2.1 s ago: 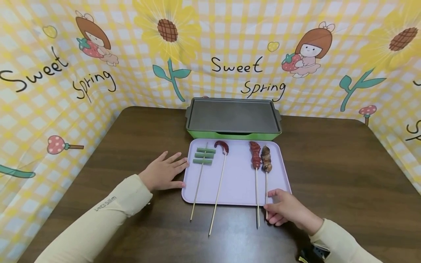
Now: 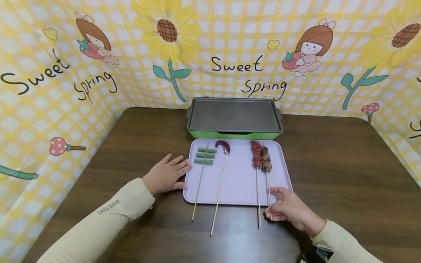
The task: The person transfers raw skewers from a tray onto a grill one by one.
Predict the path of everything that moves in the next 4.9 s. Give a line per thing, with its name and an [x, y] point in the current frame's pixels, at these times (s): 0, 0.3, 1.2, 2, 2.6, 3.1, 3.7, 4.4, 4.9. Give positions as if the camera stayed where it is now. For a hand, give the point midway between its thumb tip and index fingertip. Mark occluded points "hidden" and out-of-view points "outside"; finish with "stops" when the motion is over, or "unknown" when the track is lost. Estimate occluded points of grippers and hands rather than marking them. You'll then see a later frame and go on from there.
brown meat skewer: [266, 167] [266, 167] [269, 162] [260, 157] [266, 142] [270, 131] [269, 124] [268, 118] [265, 115]
right hand: [260, 199] [260, 198] [261, 197] [260, 194] [262, 175] [264, 162] [263, 149] [259, 141] [256, 139]

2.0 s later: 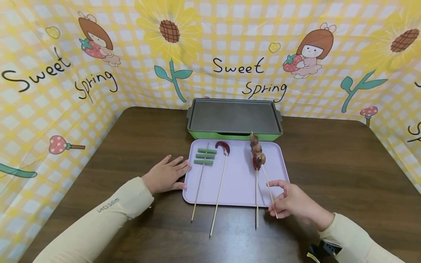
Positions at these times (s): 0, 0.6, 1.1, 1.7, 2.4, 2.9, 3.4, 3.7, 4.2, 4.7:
brown meat skewer: [261, 159] [267, 143] [270, 133] [270, 125] [269, 119] [266, 116] stops
right hand: [260, 195] [262, 176] [264, 163] [263, 151] [259, 143] [256, 141] [255, 138] [255, 138] [254, 142] [249, 158]

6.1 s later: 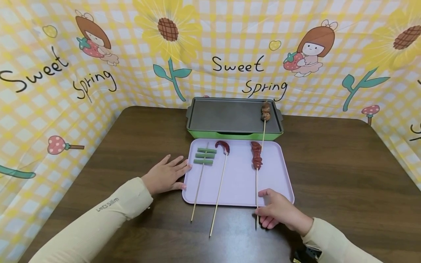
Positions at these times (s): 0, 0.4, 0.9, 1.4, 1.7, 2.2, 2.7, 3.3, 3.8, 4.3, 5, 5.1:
red meat skewer: [257, 164] [257, 164] [257, 163] [254, 165] [250, 167] [250, 165] [249, 165] [246, 165] [245, 160] [250, 149] [253, 135] [252, 133]
right hand: [247, 202] [247, 204] [249, 203] [249, 205] [249, 207] [249, 207] [249, 207] [247, 208] [247, 203] [250, 194] [245, 177] [245, 175]

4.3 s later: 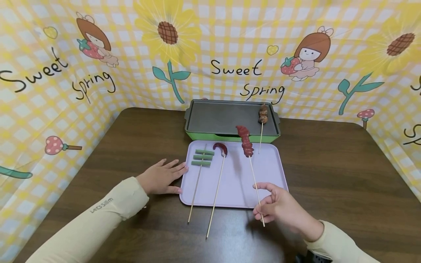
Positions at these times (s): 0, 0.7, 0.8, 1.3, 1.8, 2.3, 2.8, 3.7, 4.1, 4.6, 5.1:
red meat skewer: [248, 150] [250, 137] [250, 135] [246, 129] [247, 120] [245, 115] [245, 113] [245, 115] [246, 117] stops
right hand: [247, 195] [243, 178] [243, 176] [238, 167] [236, 155] [235, 151] [233, 145] stops

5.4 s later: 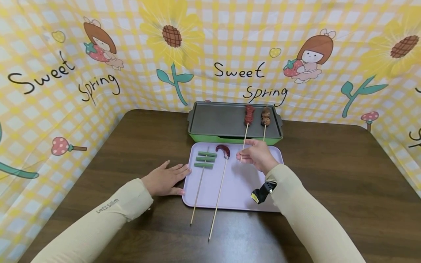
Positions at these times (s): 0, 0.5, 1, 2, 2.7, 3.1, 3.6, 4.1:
right hand: [235, 146] [235, 147] [235, 153] [216, 209] [203, 223] [201, 223] [202, 223] [204, 213]

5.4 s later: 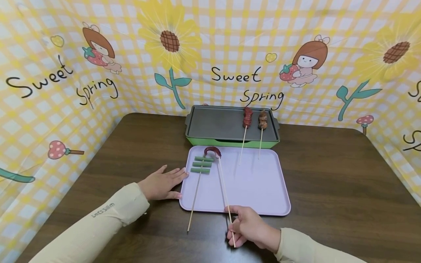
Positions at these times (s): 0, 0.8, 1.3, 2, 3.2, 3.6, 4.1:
curved octopus tentacle skewer: [222, 175] [220, 174] [221, 168] [220, 166] [225, 150] [227, 145] [228, 140]
right hand: [218, 218] [220, 216] [220, 212] [217, 208] [218, 189] [218, 183] [215, 175]

